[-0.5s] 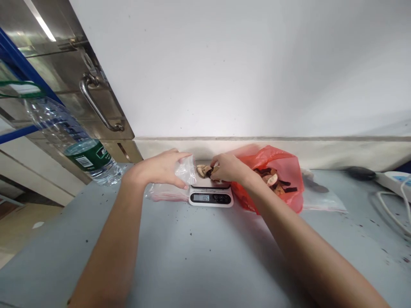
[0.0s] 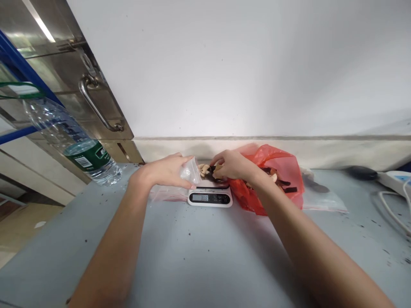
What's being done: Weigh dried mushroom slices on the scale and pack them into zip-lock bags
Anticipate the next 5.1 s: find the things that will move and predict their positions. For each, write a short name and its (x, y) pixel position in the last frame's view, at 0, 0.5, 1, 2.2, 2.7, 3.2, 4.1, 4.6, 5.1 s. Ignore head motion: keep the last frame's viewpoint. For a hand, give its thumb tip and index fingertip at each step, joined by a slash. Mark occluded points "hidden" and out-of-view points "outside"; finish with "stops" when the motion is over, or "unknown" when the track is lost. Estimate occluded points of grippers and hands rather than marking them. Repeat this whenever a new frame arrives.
clear zip-lock bag: (179, 177) (181, 177) (179, 177) (173, 174) (174, 175) (177, 178) (204, 166) (214, 156) (215, 167)
bunch of dried mushroom slices: (209, 170) (208, 164) (207, 164) (167, 180) (166, 183) (166, 186) (206, 177) (220, 172) (228, 178)
few dark dried mushroom slices: hidden hidden hidden (203, 163) (205, 166) (213, 157) hidden hidden hidden
left hand: (196, 188)/(192, 172) (201, 186)/(199, 159) (199, 186)/(193, 162) (192, 174)/(182, 162) (194, 178)/(185, 163) (194, 186)/(190, 162) (213, 171)/(211, 163) (206, 148)/(196, 146) (209, 148)/(203, 150)
right hand: (221, 178)/(209, 173) (214, 171)/(207, 163) (216, 171)/(210, 163) (199, 168)/(195, 163) (206, 171)/(198, 163) (209, 161)/(206, 159) (214, 148)/(225, 149) (231, 145)/(241, 147) (234, 154)/(239, 159)

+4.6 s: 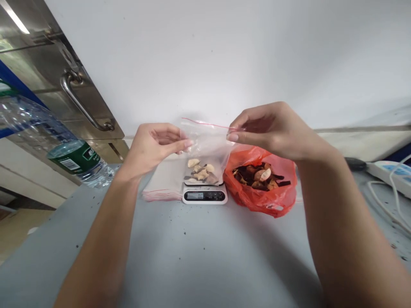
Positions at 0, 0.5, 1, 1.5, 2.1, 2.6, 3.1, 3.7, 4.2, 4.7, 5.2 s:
clear zip-lock bag: (205, 154) (211, 164) (209, 167) (205, 169) (209, 165) (211, 166) (206, 162) (214, 136) (272, 140) (310, 179) (328, 188)
bunch of dried mushroom slices: (202, 172) (202, 179) (202, 182) (203, 182) (206, 176) (209, 179) (202, 174) (197, 157) (239, 151) hidden hidden
left hand: (197, 145)/(187, 143) (200, 146)/(195, 148) (197, 142)/(191, 153) (200, 145)/(198, 153) (199, 146)/(203, 149) (207, 148)/(204, 155) (201, 145)/(199, 152) (203, 160)/(202, 152) (238, 139)/(220, 114) (281, 182)/(279, 185) (250, 169)/(244, 177)
right hand: (221, 141)/(233, 143) (226, 151)/(231, 155) (221, 151)/(231, 156) (216, 150)/(230, 156) (212, 147)/(220, 154) (210, 149)/(219, 156) (215, 146)/(227, 154) (232, 137)/(255, 141) (264, 149)/(254, 149) (319, 177)/(294, 160) (299, 155)/(294, 163)

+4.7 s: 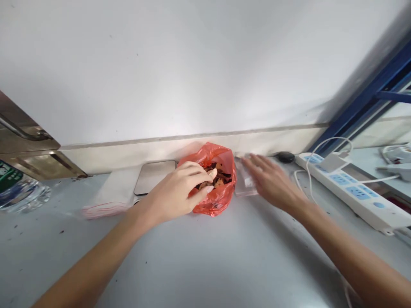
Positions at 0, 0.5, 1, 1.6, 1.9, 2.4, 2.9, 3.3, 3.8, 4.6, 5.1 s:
clear zip-lock bag: (247, 178) (236, 187) stops
left hand: (212, 186)/(216, 188) (188, 175)/(188, 183) (180, 180)/(190, 179) (180, 180)/(178, 193) (177, 177)/(181, 189) (177, 180)/(180, 189) (174, 182)/(177, 192) (173, 182)/(177, 191) (173, 183)/(167, 194) (173, 184)/(178, 190) (168, 184)/(174, 191)
right hand: (256, 175)/(239, 161) (227, 159)/(225, 167) (201, 155)/(185, 136) (206, 152)/(196, 145) (206, 168)/(207, 170) (207, 183)/(208, 178) (211, 173)/(210, 178) (198, 180)/(209, 179) (194, 177)/(207, 176) (203, 175)/(202, 180) (211, 178)/(206, 178)

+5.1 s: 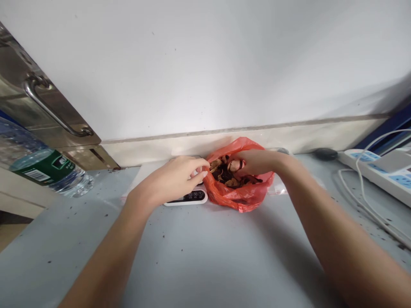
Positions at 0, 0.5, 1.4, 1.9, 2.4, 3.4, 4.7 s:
dried mushroom slices with a pale round piece: (235, 165) (240, 170) (192, 149) (183, 169) (183, 169) (183, 169) (177, 168)
red plastic bag of dried mushrooms: (238, 176) (238, 176) (228, 178) stops
left hand: (202, 175)/(207, 183) (201, 174)/(204, 184) (162, 168)/(167, 161) (162, 177)/(170, 165) (168, 175)/(174, 168) (164, 172)/(168, 164) (174, 175)/(182, 170)
right hand: (241, 172)/(234, 173) (248, 178)/(237, 178) (186, 159)/(182, 156) (187, 174)/(175, 170) (232, 169)/(232, 167) (221, 164)/(230, 167) (184, 147)/(194, 148)

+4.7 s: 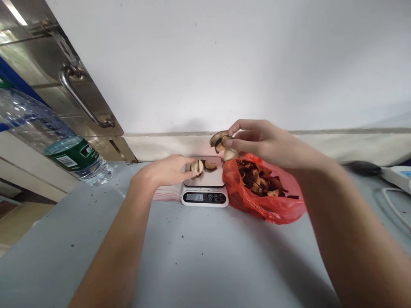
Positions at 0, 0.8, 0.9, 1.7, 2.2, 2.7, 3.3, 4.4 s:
brown dried mushroom slices: (222, 143) (210, 163) (211, 164) (210, 170) (210, 170) (210, 170) (212, 172) (205, 173)
left hand: (197, 174)/(202, 169) (192, 173)/(195, 167) (195, 172)/(198, 165) (198, 166)/(199, 164) (175, 180)/(173, 176) (162, 188)/(167, 187) (206, 174)/(215, 180) (206, 150)/(210, 152)
right hand: (217, 145)/(227, 147) (210, 157)/(210, 161) (209, 159)/(211, 164) (214, 159)/(213, 161) (246, 166)/(245, 168) unknown

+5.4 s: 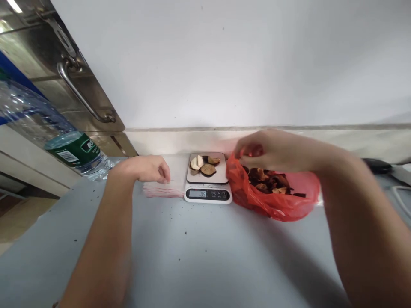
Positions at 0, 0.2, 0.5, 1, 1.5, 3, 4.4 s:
clear zip-lock bag: (167, 175) (168, 173) (175, 167) (196, 160) (163, 170) (162, 168) (204, 156)
dried mushroom slices with a pale round piece: (197, 163) (197, 163) (197, 163) (197, 163) (195, 164) (194, 165) (199, 173)
brown dried mushroom slices: (208, 169) (208, 169) (208, 169) (208, 167) (207, 164) (149, 179) hidden
left hand: (162, 183)/(166, 184) (166, 172)/(168, 174) (183, 154)/(181, 145) (205, 178)/(207, 132) (176, 174)/(178, 152) (178, 172)/(177, 151) (204, 146)/(200, 138)

